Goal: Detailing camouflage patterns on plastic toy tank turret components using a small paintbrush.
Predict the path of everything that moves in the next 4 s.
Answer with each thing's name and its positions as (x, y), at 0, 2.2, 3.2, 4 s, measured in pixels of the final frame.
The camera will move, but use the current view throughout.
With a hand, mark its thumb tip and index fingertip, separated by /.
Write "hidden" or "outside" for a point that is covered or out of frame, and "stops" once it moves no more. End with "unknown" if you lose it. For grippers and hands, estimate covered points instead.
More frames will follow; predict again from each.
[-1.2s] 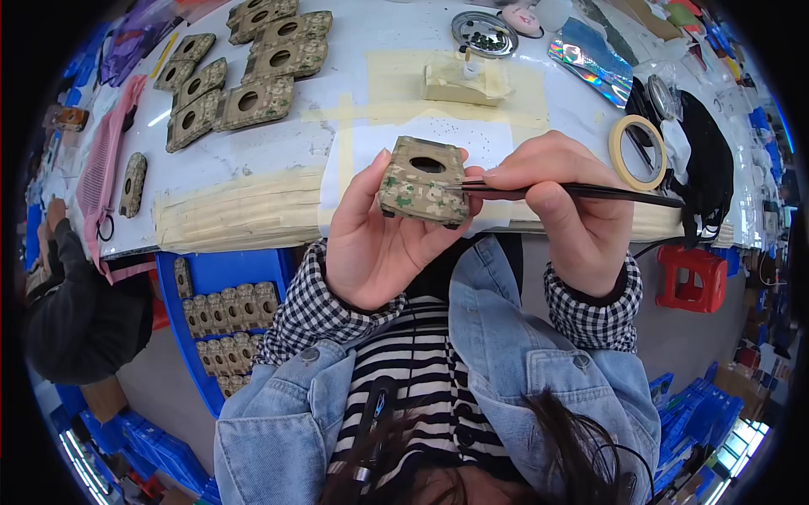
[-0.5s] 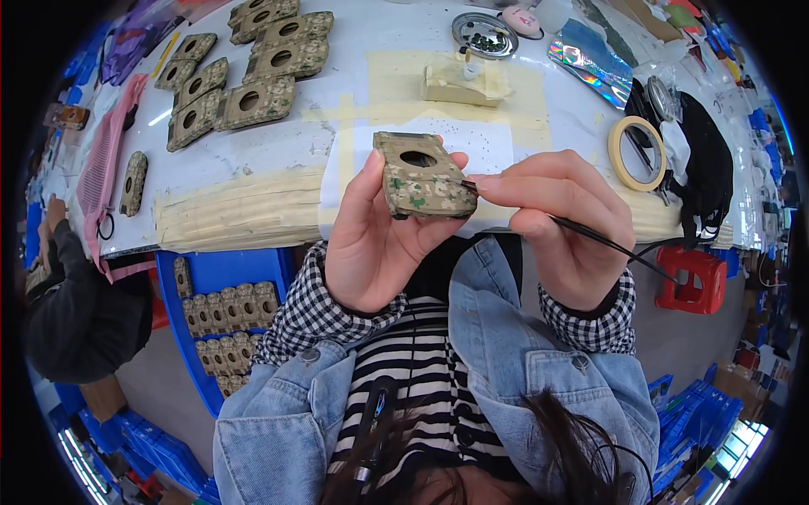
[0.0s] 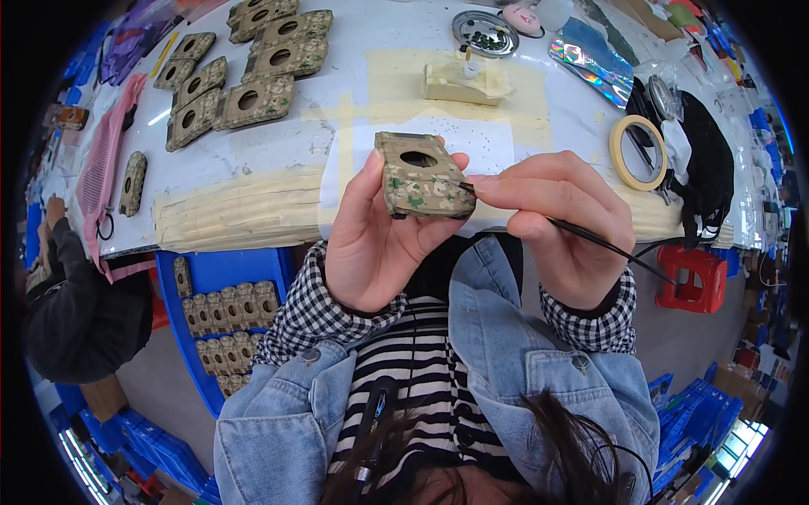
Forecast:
black tweezers: (562, 225) hidden (614, 218) (581, 121)

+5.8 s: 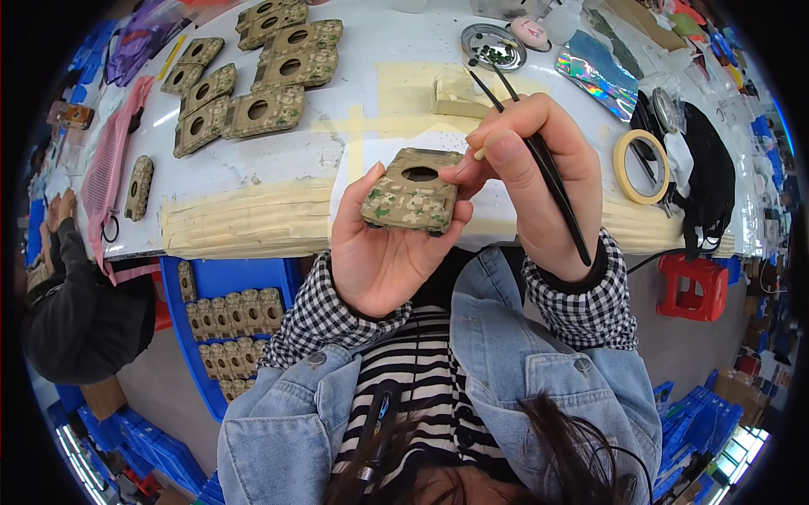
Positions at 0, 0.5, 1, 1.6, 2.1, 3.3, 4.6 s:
camouflage toy tank hull: (413, 191) (412, 192) (371, 192) (360, 179) (371, 177) (392, 190) (404, 214)
black tweezers: (538, 154) (578, 137) (535, 98) (548, 152) (543, 143) (555, 138) (557, 141)
thin wooden glue applicator stick: (479, 155) (514, 123) (488, 73) (494, 80) stops
left hand: (368, 166)/(446, 157) (366, 165)/(458, 159) (319, 171)/(427, 145) (312, 161)/(410, 130) (320, 158)/(413, 129) (335, 165)/(425, 141) (335, 181)/(427, 153)
right hand: (490, 139)/(480, 140) (533, 97)/(513, 103) (504, 67)/(506, 57) (519, 144)/(506, 140) (519, 129)/(498, 136) (535, 125)/(503, 134) (553, 125)/(509, 129)

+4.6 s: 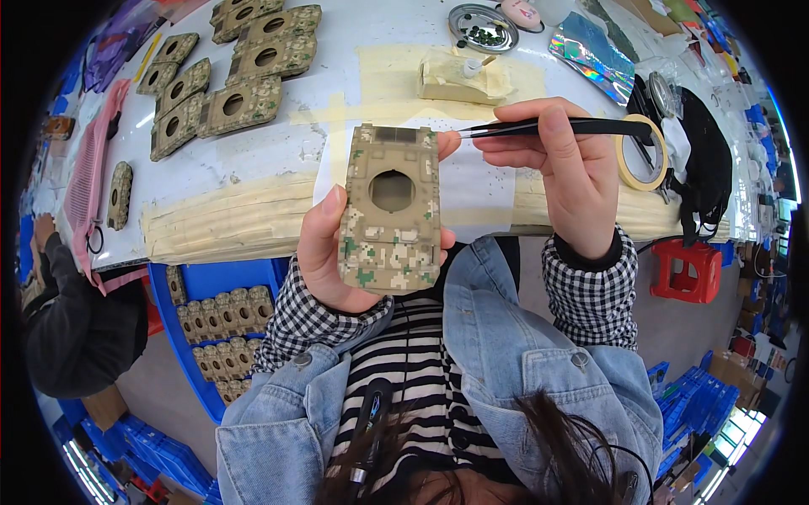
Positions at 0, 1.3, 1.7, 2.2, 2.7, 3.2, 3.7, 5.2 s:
black tweezers: (556, 126) (553, 129) (552, 129) (579, 151) (569, 179) (565, 173) (561, 177) (551, 171)
right hand: (552, 109)/(504, 114) (557, 106)/(495, 115) (556, 106)/(494, 114) (607, 137)/(508, 130) (533, 204)/(459, 194) (510, 210)/(453, 194) (506, 219)/(452, 194) (503, 212)/(448, 188)

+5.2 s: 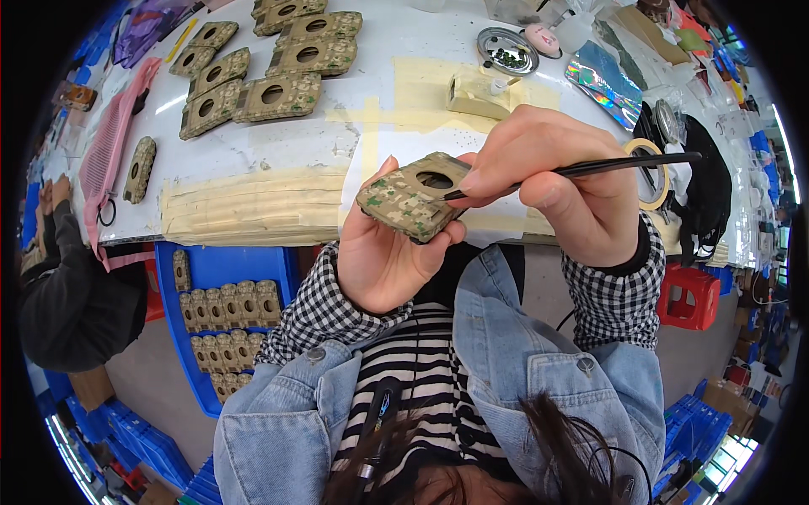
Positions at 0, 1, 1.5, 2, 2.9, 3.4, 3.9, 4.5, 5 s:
camouflage toy tank hull: (417, 196) (415, 196) (415, 196) (409, 188) (398, 175) (406, 167) (425, 173) stops
black tweezers: (569, 170) (565, 170) (566, 169) (564, 166) (592, 178) (569, 201) (575, 206) (573, 212) (570, 215)
right hand: (532, 196)/(481, 182) (528, 198)/(478, 186) (531, 195)/(478, 179) (527, 190)/(477, 180) (639, 196)/(546, 134) (555, 209)/(537, 157) (533, 200)/(513, 172) (516, 204)/(505, 178) (513, 207)/(502, 181)

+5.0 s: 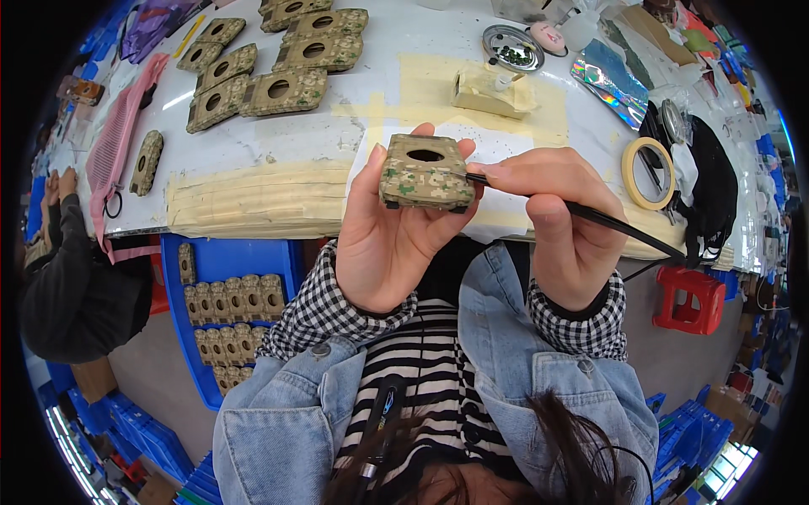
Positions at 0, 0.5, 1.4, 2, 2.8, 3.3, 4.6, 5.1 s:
black tweezers: (573, 208) (576, 201) (574, 201) (577, 199) (574, 206) (588, 209) (568, 233) (569, 235)
right hand: (515, 200)/(504, 174) (527, 192)/(507, 173) (522, 194)/(503, 175) (533, 193)/(505, 176) (522, 203)/(503, 178) (555, 205)/(524, 180) (519, 235)/(503, 210) (521, 233)/(504, 208)

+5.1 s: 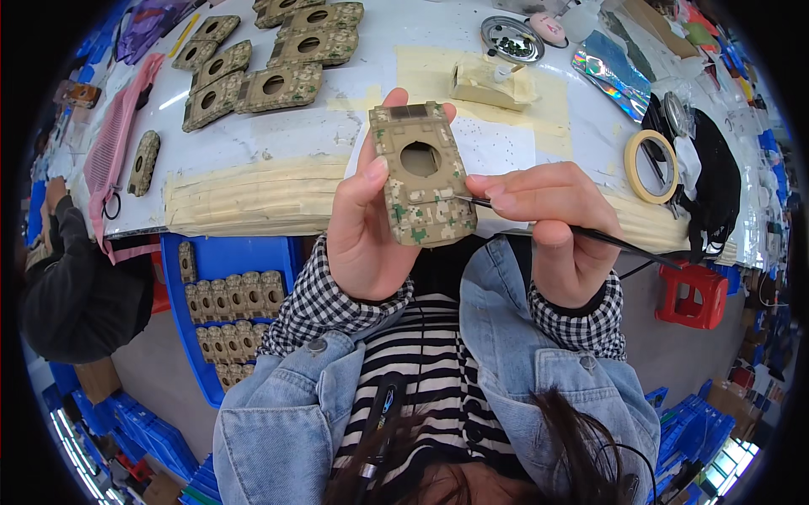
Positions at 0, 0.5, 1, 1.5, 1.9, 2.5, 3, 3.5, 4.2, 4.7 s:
camouflage toy tank hull: (422, 174) (432, 170) (421, 163) (406, 132) (406, 115) (408, 118) (415, 124) stops
black tweezers: (571, 229) (592, 201) (608, 158) (566, 104) (558, 100) (585, 99) (561, 92) (556, 91) stops
thin wooden glue applicator stick: (516, 68) (516, 68) (516, 68) (522, 60) (514, 56) (530, 47) (506, 51) (499, 52) stops
left hand: (372, 154)/(406, 97) (373, 144)/(443, 114) (368, 139)/(444, 117) (339, 112)/(421, 84) (340, 97)/(404, 65) (333, 99)/(418, 74) (343, 101)/(418, 79) (337, 99)/(428, 85) (337, 98)/(428, 83) (346, 100)/(422, 78)
right hand: (522, 226)/(505, 201) (588, 201)/(542, 166) (580, 121)/(568, 112) (530, 80)/(539, 63) (519, 78)/(529, 64) (542, 67)/(553, 62) (513, 61)/(501, 66) unknown

